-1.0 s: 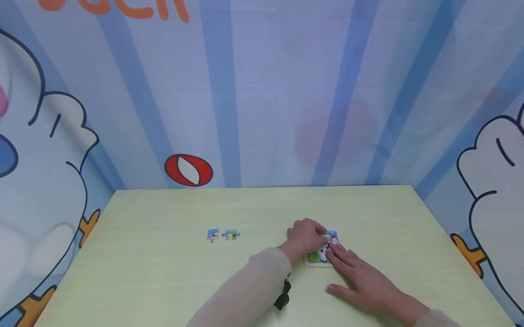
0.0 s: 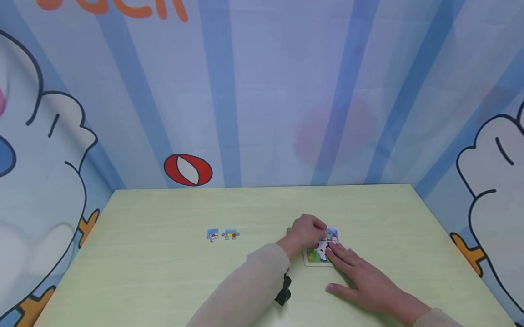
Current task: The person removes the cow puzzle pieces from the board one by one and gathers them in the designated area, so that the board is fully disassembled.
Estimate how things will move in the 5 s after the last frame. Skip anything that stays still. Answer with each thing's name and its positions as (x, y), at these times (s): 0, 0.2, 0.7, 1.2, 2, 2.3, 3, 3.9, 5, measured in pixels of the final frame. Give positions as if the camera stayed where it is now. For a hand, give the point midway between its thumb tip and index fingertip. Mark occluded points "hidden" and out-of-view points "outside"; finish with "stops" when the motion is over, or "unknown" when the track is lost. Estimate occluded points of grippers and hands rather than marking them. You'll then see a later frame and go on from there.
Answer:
blue corner puzzle piece with red and white patch: (332, 235) (332, 234) (333, 234) (333, 233) (312, 222) (298, 220) (269, 218) (254, 232) (251, 232)
left hand: (321, 226) (322, 225) (323, 225) (322, 224) (303, 215) (291, 213) (264, 212) (250, 223) (248, 228)

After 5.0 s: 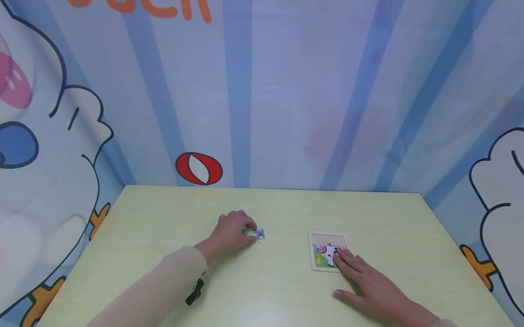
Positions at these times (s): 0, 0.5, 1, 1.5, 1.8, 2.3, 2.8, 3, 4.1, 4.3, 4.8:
left hand: (256, 229) (255, 229) (254, 230) (257, 229) (271, 229) (298, 235) (311, 240) stops

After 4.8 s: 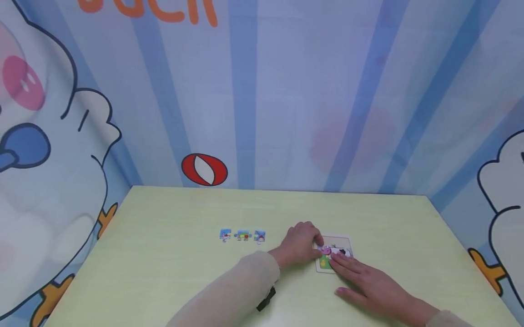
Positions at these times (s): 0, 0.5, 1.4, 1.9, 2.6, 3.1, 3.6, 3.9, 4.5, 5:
pink cow snout puzzle piece: (324, 251) (324, 250) (325, 244) (320, 239) (288, 230) (265, 237) (239, 246) (227, 252) (217, 260) (216, 260)
left hand: (317, 244) (317, 242) (317, 235) (312, 230) (283, 222) (261, 229) (237, 238) (227, 241) (218, 249) (218, 249)

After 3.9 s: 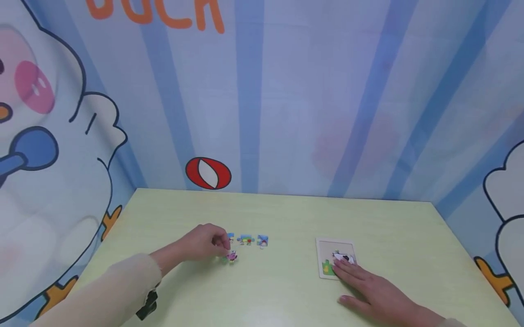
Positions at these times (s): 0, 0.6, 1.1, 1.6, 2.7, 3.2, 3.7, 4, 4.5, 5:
pink cow snout puzzle piece: (231, 256) (221, 264) (219, 264) (226, 256) (227, 252) stops
left hand: (230, 245) (221, 252) (221, 253) (225, 246) (224, 247) (224, 247) (225, 247) (232, 242) (258, 236) (289, 236)

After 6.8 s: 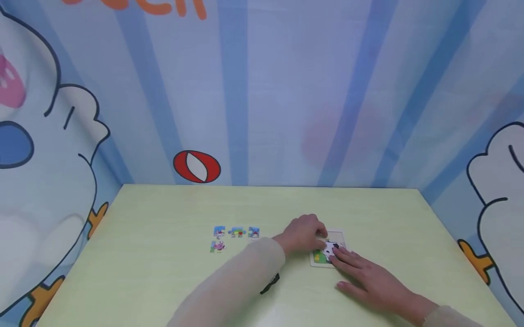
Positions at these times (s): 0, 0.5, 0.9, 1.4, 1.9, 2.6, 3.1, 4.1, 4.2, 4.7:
white black-spotted cow body puzzle piece: (328, 247) (328, 248) (329, 248) (330, 248) (330, 249) (331, 247) (329, 243) (300, 228) (295, 228) (277, 228)
left hand: (320, 235) (322, 237) (322, 236) (323, 235) (323, 235) (323, 233) (323, 228) (298, 216) (294, 215) (276, 216)

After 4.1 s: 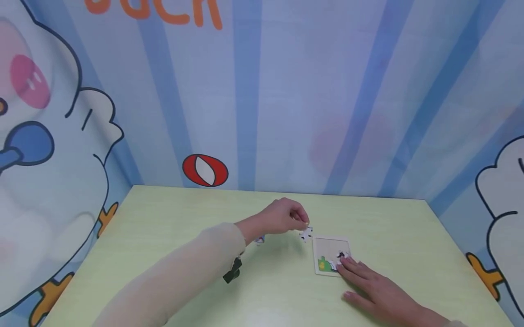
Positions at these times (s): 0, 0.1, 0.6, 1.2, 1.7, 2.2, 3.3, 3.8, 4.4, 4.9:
white black-spotted cow body puzzle piece: (306, 233) (301, 233) (283, 232) (261, 240) (248, 246) (241, 252) stops
left hand: (303, 221) (299, 221) (282, 221) (261, 227) (249, 232) (243, 237) (243, 238) (242, 245) stops

